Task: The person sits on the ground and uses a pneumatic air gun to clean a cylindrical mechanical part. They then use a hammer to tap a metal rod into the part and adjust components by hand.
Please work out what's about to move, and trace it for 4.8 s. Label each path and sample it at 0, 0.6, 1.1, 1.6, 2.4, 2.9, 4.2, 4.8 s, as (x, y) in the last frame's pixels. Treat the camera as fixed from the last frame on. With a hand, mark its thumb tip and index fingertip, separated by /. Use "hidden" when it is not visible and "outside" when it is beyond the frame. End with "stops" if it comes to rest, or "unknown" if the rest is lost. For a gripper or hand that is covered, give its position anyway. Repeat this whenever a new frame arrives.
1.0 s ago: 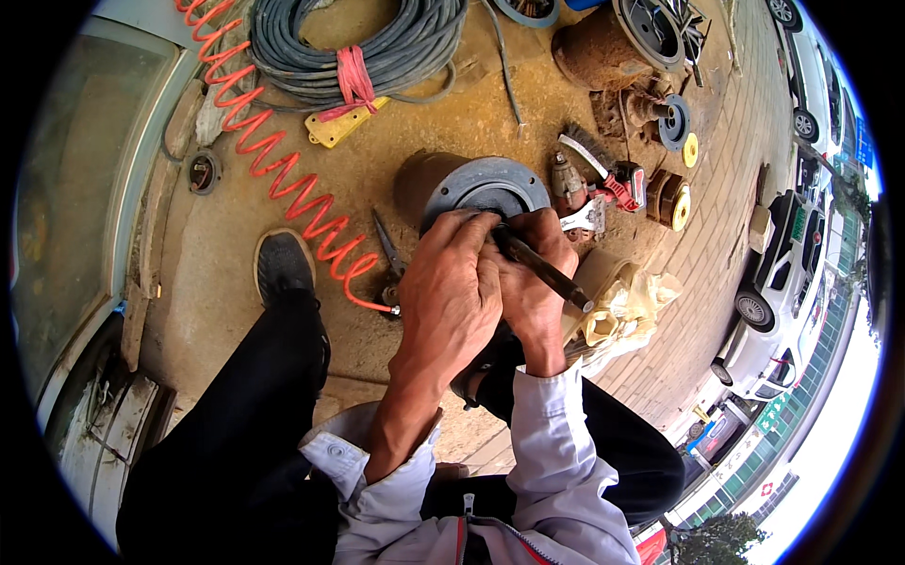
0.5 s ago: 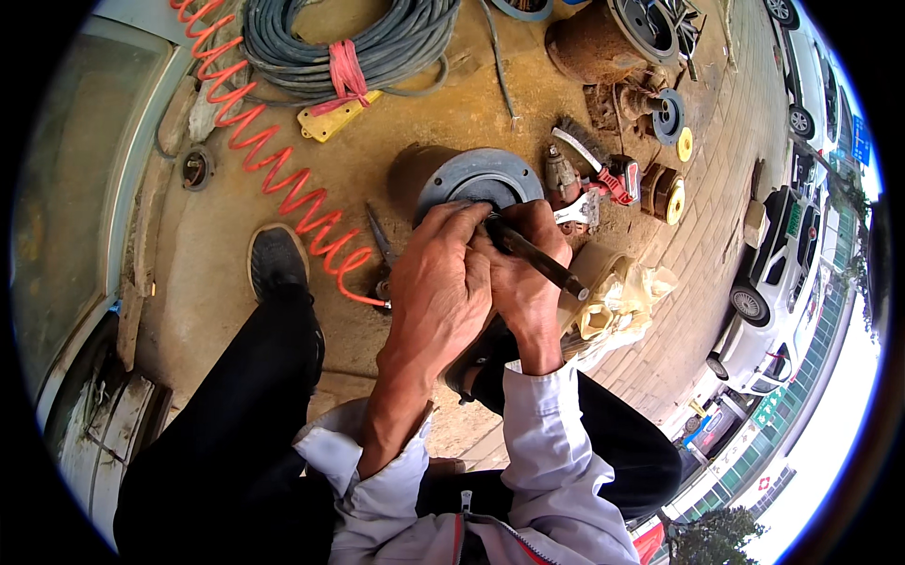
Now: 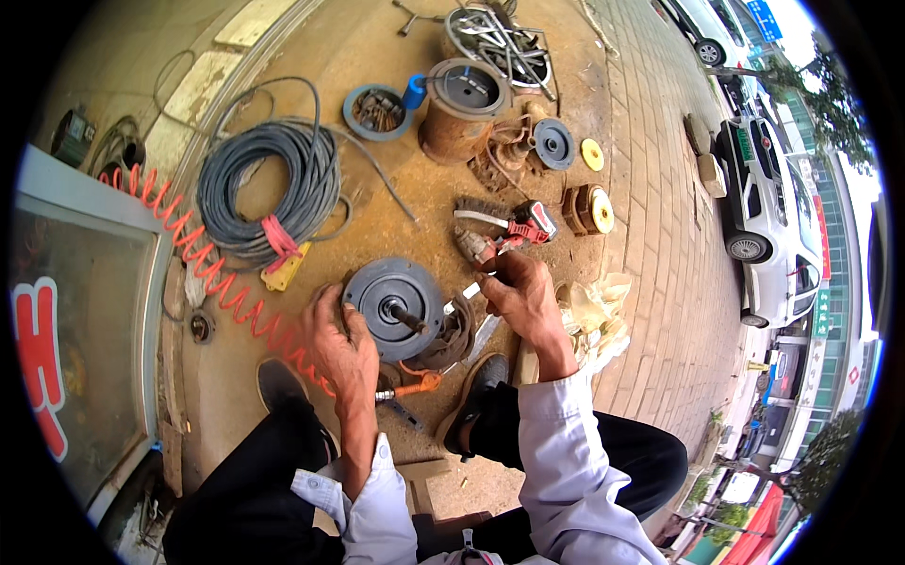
yellow and black screwdriver: hidden hidden hidden hidden hidden hidden (507, 16) (622, 16)
left hand: (356, 308)/(344, 288) (349, 286)/(333, 278) (346, 303)/(332, 292) (350, 310)/(336, 298) (353, 308)/(341, 295) (348, 312)/(337, 301) (364, 317)/(350, 307) (360, 303)/(347, 294)
right hand: (483, 279)/(486, 271) (533, 166)/(537, 165) (519, 82)/(523, 87) (491, 81)/(492, 71) (505, 92)/(497, 81) (480, 73)/(495, 82) (513, 38)/(511, 33) (616, 32)/(614, 24)

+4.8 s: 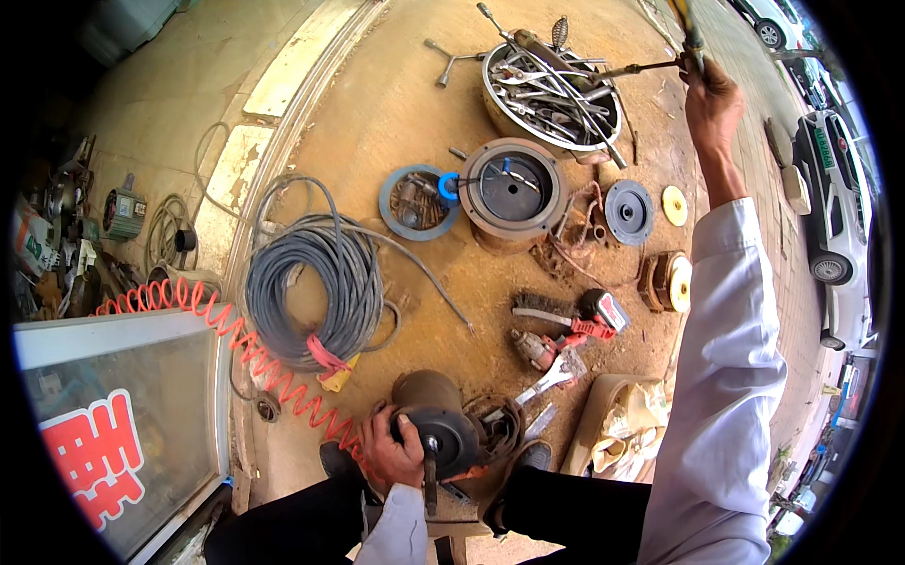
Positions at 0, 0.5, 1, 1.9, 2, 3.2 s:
yellow and black screwdriver: (693, 40) (784, 422) outside outside outside outside
thin metal rod tool with thick steel handle: (631, 69) (611, 499) outside (528, 542) (528, 541) outside
left hand: (403, 420)/(392, 408) (387, 422)/(362, 401) outside/(530, 564) (531, 546)/(547, 535) (527, 545)/(545, 533) (586, 555)/(623, 526)
right hand: (689, 64)/(684, 51) (728, 462)/(724, 445) outside outside outside outside

